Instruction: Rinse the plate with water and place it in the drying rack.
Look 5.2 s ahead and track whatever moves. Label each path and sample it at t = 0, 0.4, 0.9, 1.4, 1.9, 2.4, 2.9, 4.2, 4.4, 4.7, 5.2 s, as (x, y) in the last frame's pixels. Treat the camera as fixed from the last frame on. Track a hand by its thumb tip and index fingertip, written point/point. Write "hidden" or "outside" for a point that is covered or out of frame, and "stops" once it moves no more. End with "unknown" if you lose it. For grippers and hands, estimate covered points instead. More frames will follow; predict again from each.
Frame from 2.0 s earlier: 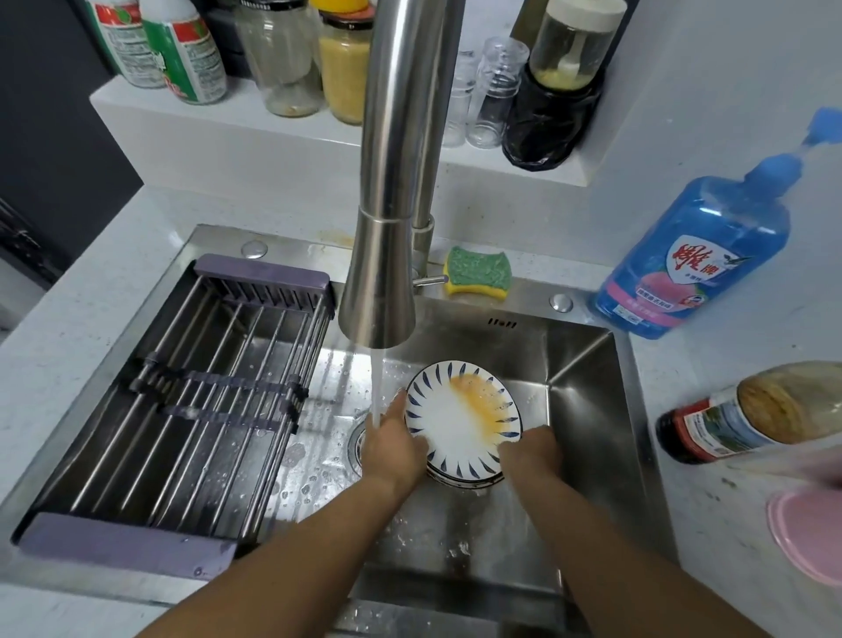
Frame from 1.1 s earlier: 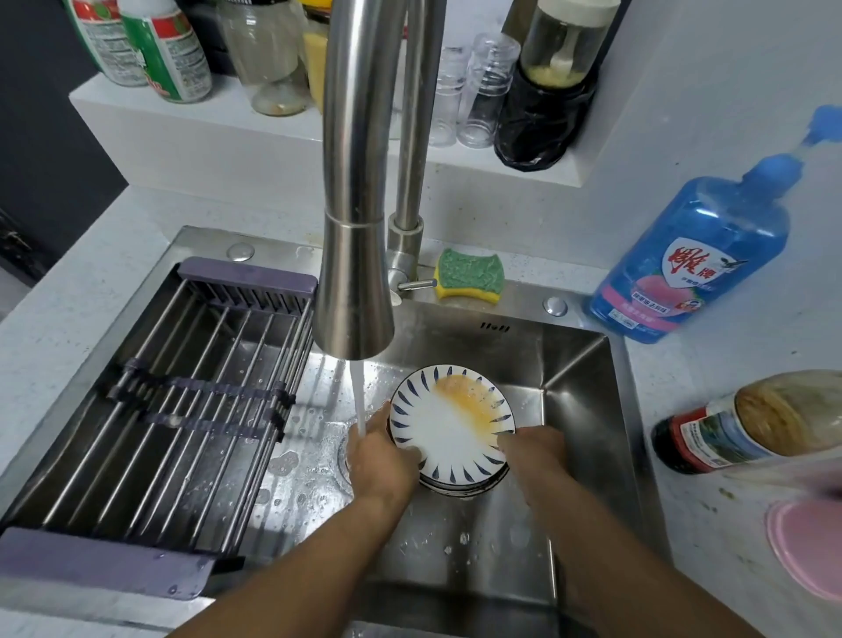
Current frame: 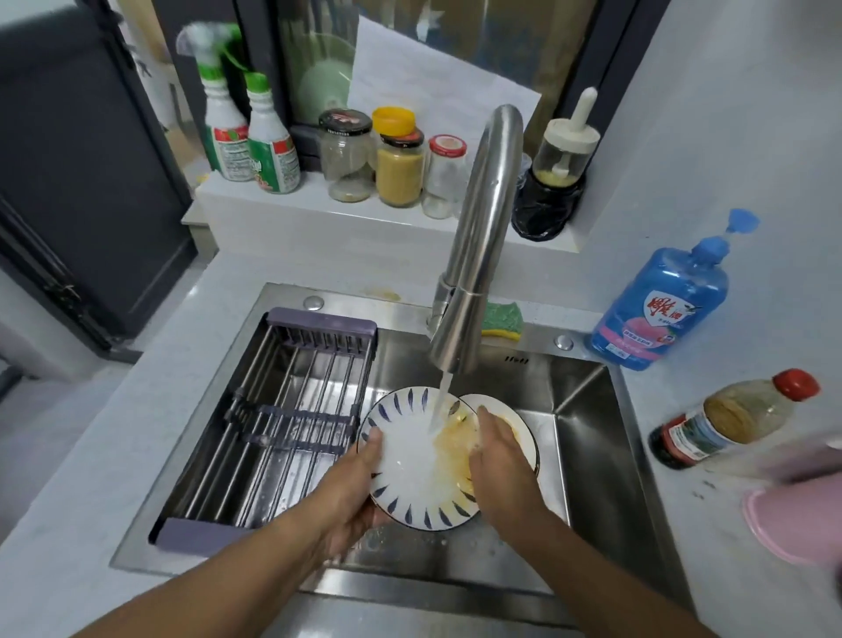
white plate with blue petal pattern: (422, 458) (426, 445) (445, 441) (414, 448) (432, 461) (424, 415) (421, 430) (429, 431) (429, 409) (431, 421) (443, 427)
left hand: (380, 431)/(401, 441) (383, 431)/(402, 453) (420, 465)/(412, 416) (433, 478)/(431, 443) (431, 458)/(447, 432) (407, 402)/(436, 404) (396, 412)/(418, 400) (399, 416)/(381, 436) (433, 445)/(431, 442) (401, 422)/(404, 416) (388, 390)/(423, 412)
right hand: (481, 449)/(480, 403) (485, 449)/(469, 449) (507, 452)/(488, 463) (430, 386)/(433, 396) (415, 376)/(421, 376) (443, 408)/(442, 383) (453, 368)/(455, 386) (487, 403)/(482, 407) (483, 413)/(481, 411) (484, 419)/(493, 402) (419, 474)/(397, 442)

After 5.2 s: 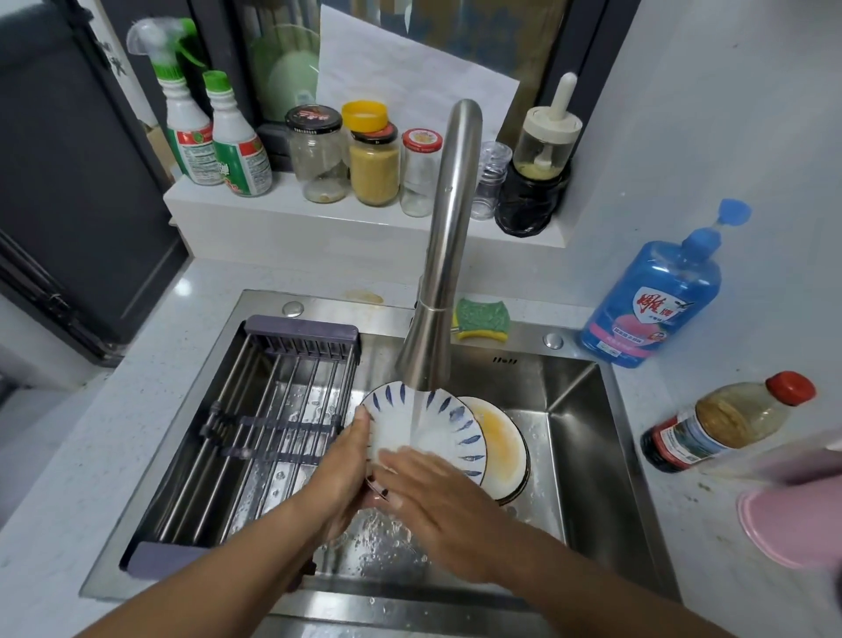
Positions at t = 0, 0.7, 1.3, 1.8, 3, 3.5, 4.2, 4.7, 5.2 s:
white plate with blue petal pattern: (421, 441) (408, 422) (415, 426) (412, 437) (400, 457) (397, 441) (395, 407) (395, 434) (358, 411)
left hand: (363, 403)/(402, 423) (365, 395)/(373, 400) (409, 472)/(403, 445) (399, 475)/(388, 415) (402, 448)/(401, 435) (376, 440)/(383, 426) (392, 415)/(388, 397) (406, 428)/(389, 404) (371, 423)/(352, 384)
right hand: (393, 493)/(373, 457) (459, 450)/(464, 452) (456, 434)/(450, 427) (450, 444)/(437, 456) (419, 408)/(427, 398) (455, 389)/(436, 415) (460, 394)/(437, 410) (435, 388)/(418, 423) (376, 426)/(372, 426)

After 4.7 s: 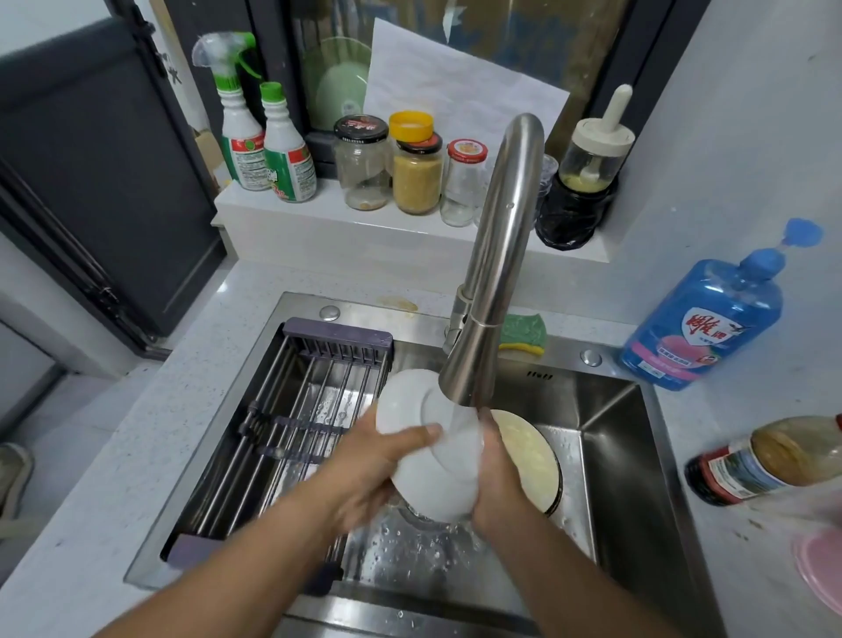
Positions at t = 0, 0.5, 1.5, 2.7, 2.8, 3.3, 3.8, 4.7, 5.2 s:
white plate with blue petal pattern: (429, 445) (395, 420) (289, 354) (273, 367) (268, 370) (327, 396) (327, 396) (267, 373) (267, 364)
left hand: (444, 441)/(425, 414) (409, 433)/(390, 392) (284, 358)/(277, 341) (270, 382)/(250, 324) (324, 384)/(321, 352) (353, 423)/(349, 375) (338, 445)/(351, 433) (235, 362)/(241, 363) (248, 361)/(225, 314)
right hand: (471, 401)/(450, 435) (411, 436)/(406, 435) (267, 412)/(287, 353) (279, 415)/(280, 383) (307, 423)/(287, 403) (406, 427)/(397, 419) (381, 419)/(373, 418) (251, 398)/(261, 360) (238, 406)/(239, 376)

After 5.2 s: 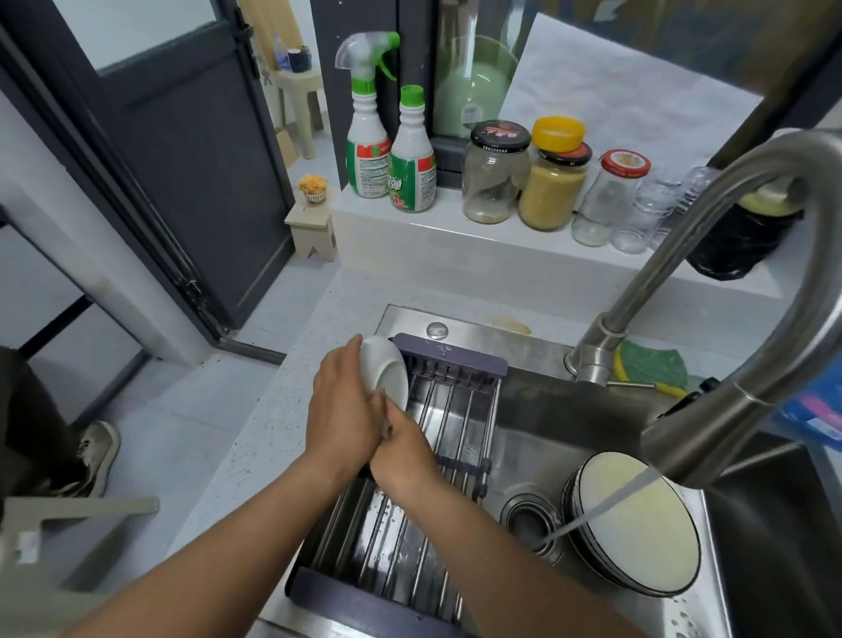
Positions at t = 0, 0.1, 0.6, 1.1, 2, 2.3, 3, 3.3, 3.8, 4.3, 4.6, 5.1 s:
white plate with thin dark rim: (638, 521) (638, 521) (638, 521) (638, 521) (643, 524) (611, 528) (574, 521) (582, 540) (609, 550) (619, 532) (596, 543) (569, 499)
left hand: (374, 385)/(353, 333) (377, 384)/(371, 335) (423, 431)/(434, 382) (563, 555)/(593, 553) (596, 535)/(587, 529) (552, 541)/(553, 532) (541, 572)/(539, 523) (540, 530)/(547, 519) (538, 484)/(559, 518) (599, 573)/(571, 503) (615, 579)/(595, 515) (596, 562)/(562, 496)
right hand: (360, 433)/(358, 398) (364, 431)/(360, 405) (436, 450)/(432, 418) (599, 556)/(594, 569) (625, 530)/(616, 543) (636, 511)/(629, 515) (635, 534)/(628, 519) (579, 521)/(569, 481) outside/(601, 596) (657, 494)/(658, 507) (592, 451)/(581, 440) (639, 441)/(617, 449)

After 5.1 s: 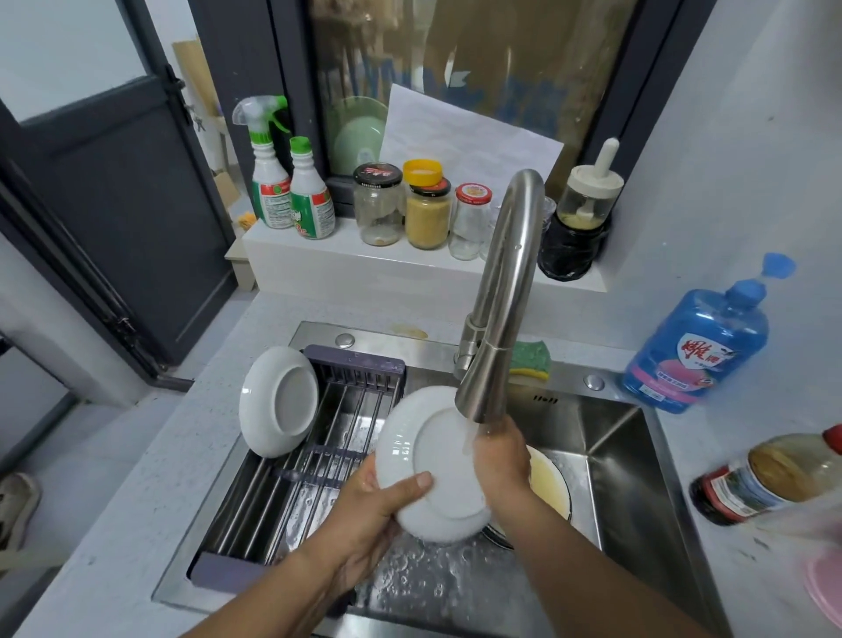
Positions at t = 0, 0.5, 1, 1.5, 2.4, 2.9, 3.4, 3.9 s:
white plate with thin dark rim: (437, 463) (437, 485) (442, 485) (424, 456) (448, 507) (454, 463) (458, 465) (460, 467)
left hand: (434, 498)/(421, 456) (434, 480)/(444, 449) (430, 444)/(443, 440) (410, 427)/(414, 426) (445, 471)/(451, 458) (429, 422)/(428, 430) (424, 477)/(434, 462) (423, 454)/(420, 455)
right hand: (490, 410)/(481, 421) (471, 419)/(468, 428) (435, 414)/(442, 399) (479, 437)/(486, 434) (421, 405)/(416, 416) (488, 388)/(489, 431) (495, 454)/(525, 488) (517, 456)/(502, 459)

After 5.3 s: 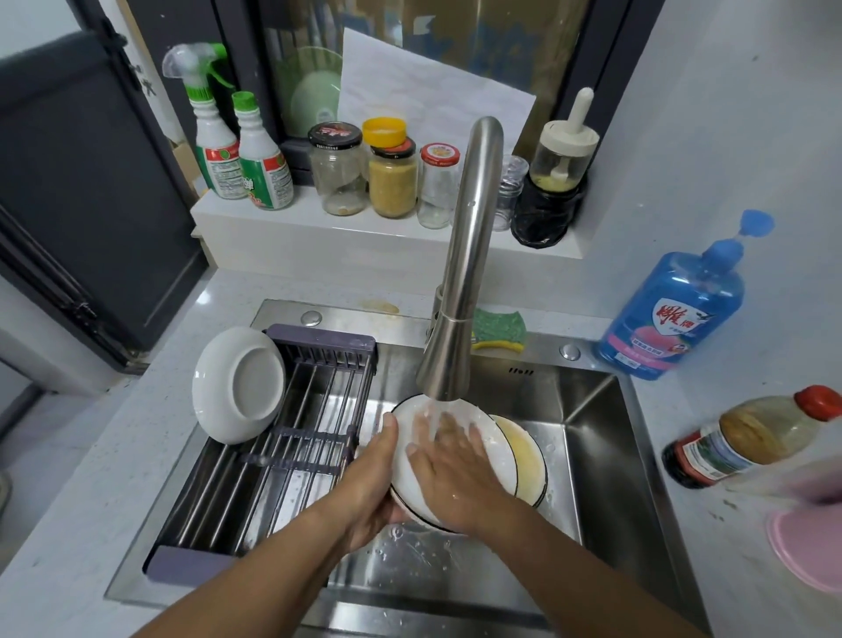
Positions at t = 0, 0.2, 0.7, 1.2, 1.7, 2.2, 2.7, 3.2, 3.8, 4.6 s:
white plate with thin dark rim: (449, 462) (427, 451) (409, 446) (407, 435) (429, 455) (410, 457) (356, 430) (274, 378) (258, 387) (263, 381)
left hand: (391, 413)/(432, 432) (368, 406)/(407, 436) (370, 419)/(379, 434) (368, 442)/(361, 411) (377, 431)/(402, 440) (400, 477)/(404, 453) (350, 420)/(342, 416) (273, 357)/(257, 327) (251, 363)/(231, 351) (257, 385)/(240, 345)
right hand: (414, 447)/(419, 411) (393, 508)/(372, 483) (460, 434)/(466, 442) (463, 412)/(456, 424) (486, 428)/(474, 442) (451, 390)/(442, 434) (368, 453)/(371, 466) (283, 393)/(259, 434) (265, 404)/(245, 441) (258, 407)/(247, 438)

